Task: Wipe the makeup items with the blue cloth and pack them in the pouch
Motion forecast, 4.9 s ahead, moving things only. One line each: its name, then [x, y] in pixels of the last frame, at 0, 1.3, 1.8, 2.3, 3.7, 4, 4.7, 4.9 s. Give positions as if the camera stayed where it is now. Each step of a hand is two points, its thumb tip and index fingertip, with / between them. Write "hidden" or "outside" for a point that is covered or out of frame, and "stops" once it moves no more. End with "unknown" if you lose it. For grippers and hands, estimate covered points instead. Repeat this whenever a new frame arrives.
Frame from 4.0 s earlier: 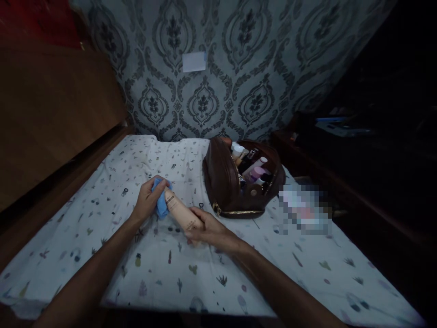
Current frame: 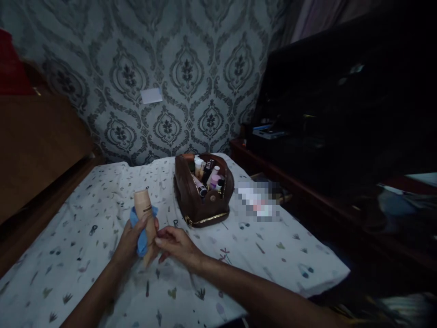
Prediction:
beige makeup tube: [147, 225] [157, 227] [157, 225] [194, 186] [201, 174] stops
blue cloth: [140, 235] [156, 236] [143, 213] [181, 174] [107, 224] [102, 222] stops
left hand: [150, 215]/[153, 221] [161, 210]/[155, 222] [142, 188]/[149, 201] [182, 148]/[171, 162] [108, 216]/[98, 223] [135, 174]/[123, 181] [188, 146]/[187, 147] [188, 142]/[188, 143]
right hand: [155, 240]/[156, 238] [165, 242]/[161, 226] [163, 262]/[166, 228] [210, 203]/[204, 187] [217, 165]/[212, 164] [220, 166]/[225, 157] [209, 175]/[213, 162] [209, 178]/[212, 162]

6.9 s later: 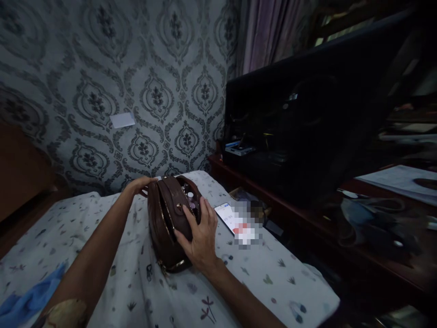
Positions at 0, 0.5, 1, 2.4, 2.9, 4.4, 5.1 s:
left hand: [158, 181]/[157, 182] [159, 178]/[157, 179] [159, 174]/[157, 174] [171, 166]/[170, 165] [169, 166]/[168, 166] stops
right hand: [178, 227]/[183, 207] [179, 229]/[184, 209] [179, 229]/[184, 208] [181, 211]/[185, 191] [191, 219]/[188, 191] [183, 213]/[179, 201] [184, 219]/[179, 204]

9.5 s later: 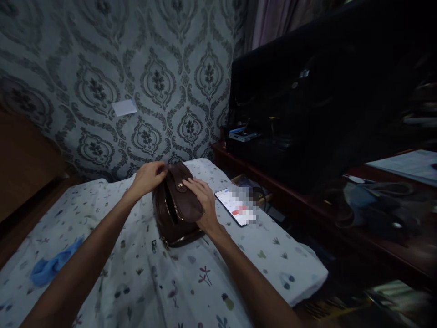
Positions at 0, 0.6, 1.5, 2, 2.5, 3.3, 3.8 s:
left hand: [167, 172]/[167, 174] [164, 168]/[172, 168] [183, 171]/[184, 171] [183, 169]/[182, 171] [188, 175]/[187, 175] [161, 177]/[162, 175] [157, 177]/[162, 174]
right hand: [185, 199]/[182, 181] [182, 196]/[179, 177] [185, 199]/[182, 185] [185, 197]/[183, 184] [184, 200]/[184, 184] [180, 209]/[180, 193] [182, 209]/[180, 193]

